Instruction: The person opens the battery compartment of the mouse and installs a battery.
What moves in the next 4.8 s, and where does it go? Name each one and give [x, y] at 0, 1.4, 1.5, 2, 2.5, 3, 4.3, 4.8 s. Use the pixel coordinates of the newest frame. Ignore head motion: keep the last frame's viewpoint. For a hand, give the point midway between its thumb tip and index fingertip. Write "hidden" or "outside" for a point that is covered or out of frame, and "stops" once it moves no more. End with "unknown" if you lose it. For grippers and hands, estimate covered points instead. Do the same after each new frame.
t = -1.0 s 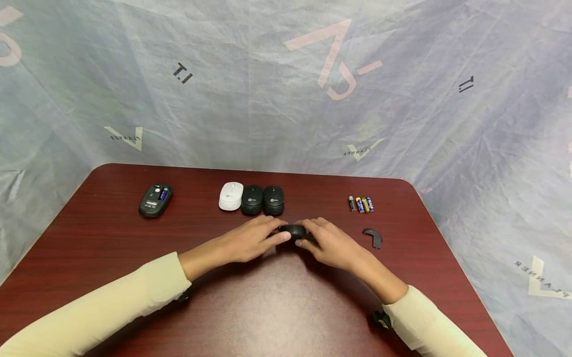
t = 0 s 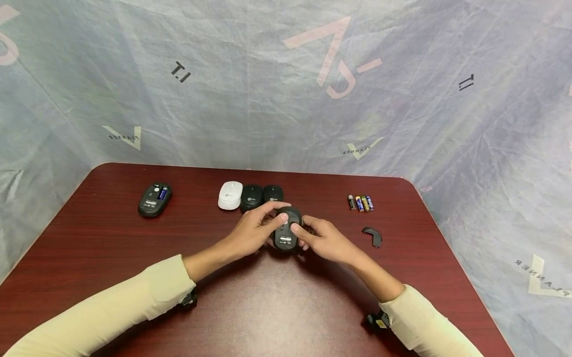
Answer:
curved black battery cover: [292, 213] [289, 212] [290, 211] [298, 200] [318, 208] [335, 229] [354, 236] [354, 235]
right hand: [293, 231] [289, 217] [290, 216] [301, 203] [320, 211] [338, 228] [356, 240] [359, 238]

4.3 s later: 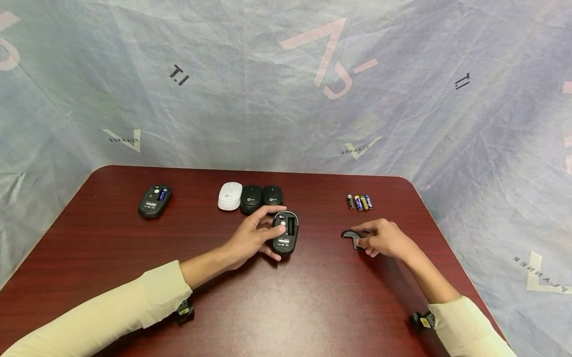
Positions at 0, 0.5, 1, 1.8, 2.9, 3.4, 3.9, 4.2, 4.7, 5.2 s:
blue AA battery: [368, 201] [368, 201] [368, 201] [369, 201] [374, 201] [378, 203] [376, 205] [367, 204] [341, 208] [318, 211]
right hand: [355, 239] [358, 237] [366, 217] [374, 198] [373, 200] [377, 200] [376, 202] [366, 203] [341, 207] [318, 210]

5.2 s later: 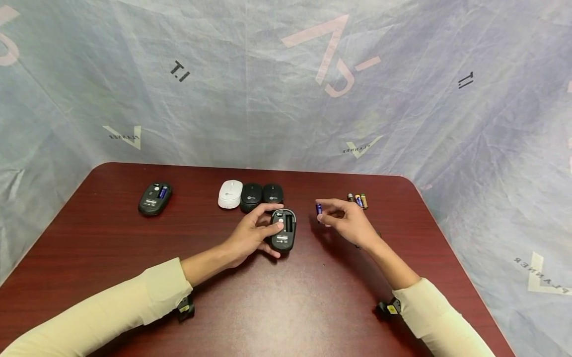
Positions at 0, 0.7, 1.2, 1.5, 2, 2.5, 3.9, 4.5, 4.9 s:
black wireless mouse: [282, 229] [282, 229] [284, 229] [283, 229] [283, 227] [281, 228] [281, 229] [268, 233] [254, 238]
blue AA battery: [319, 210] [301, 209] [293, 211] [289, 217] [288, 219] [287, 224] [286, 224] [273, 226] [260, 230]
left hand: [282, 217] [282, 215] [283, 215] [283, 215] [283, 211] [282, 209] [280, 214] [263, 224] [250, 227]
right hand: [319, 209] [301, 207] [291, 209] [288, 216] [288, 212] [288, 210] [286, 214] [280, 225] [267, 232]

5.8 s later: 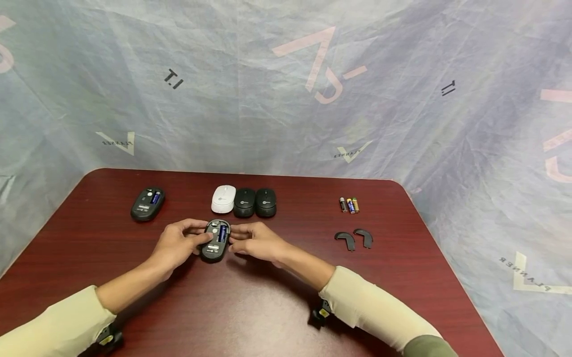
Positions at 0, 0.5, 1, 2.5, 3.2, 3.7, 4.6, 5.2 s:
black wireless mouse: [215, 241] [200, 233] [192, 222] [167, 203] stops
blue AA battery: [222, 233] [207, 225] [199, 214] [174, 198] stops
black mouse with open battery compartment: [147, 204] [147, 204] [147, 204] [136, 200] stops
left hand: [211, 230] [195, 222] [187, 212] [156, 191] [149, 192] [149, 194] [186, 199] [216, 203]
right hand: [228, 239] [212, 232] [203, 222] [171, 205] [174, 207] [185, 214] [220, 228] [251, 226]

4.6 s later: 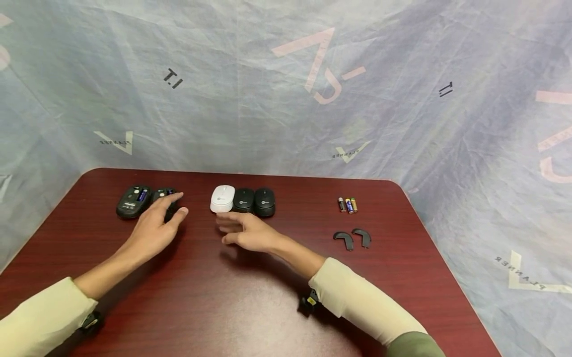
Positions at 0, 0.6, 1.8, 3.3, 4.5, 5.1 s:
black wireless mouse: [265, 202] [265, 202] [264, 203] [281, 218] [276, 232] [275, 230]
left hand: [185, 199] [215, 203] [261, 211] [278, 227] [273, 233] [272, 227]
right hand: [219, 228] [250, 226] [269, 208] [287, 226] [279, 233] [279, 229]

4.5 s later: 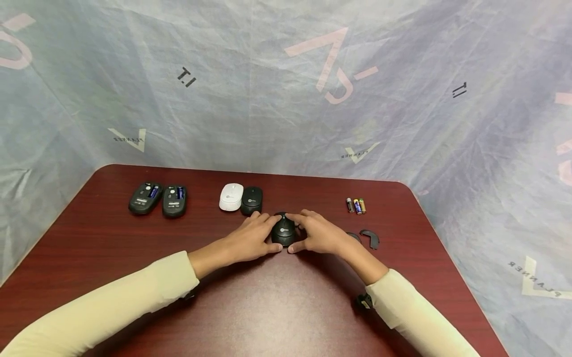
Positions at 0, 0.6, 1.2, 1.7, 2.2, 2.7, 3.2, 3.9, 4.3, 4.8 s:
black wireless mouse: [284, 231] [283, 229] [280, 225] [277, 231] [274, 230] stops
curved black battery cover: hidden hidden hidden [280, 214] [278, 214] [277, 213] [276, 208] [284, 197] [298, 206] [312, 227]
left hand: [282, 232] [280, 226] [280, 217] [278, 214] [276, 211] [275, 213] [276, 212] [274, 216] stops
right hand: [288, 232] [287, 229] [286, 221] [282, 221] [277, 219] [274, 219] [274, 213] [285, 199] [298, 207] [314, 226]

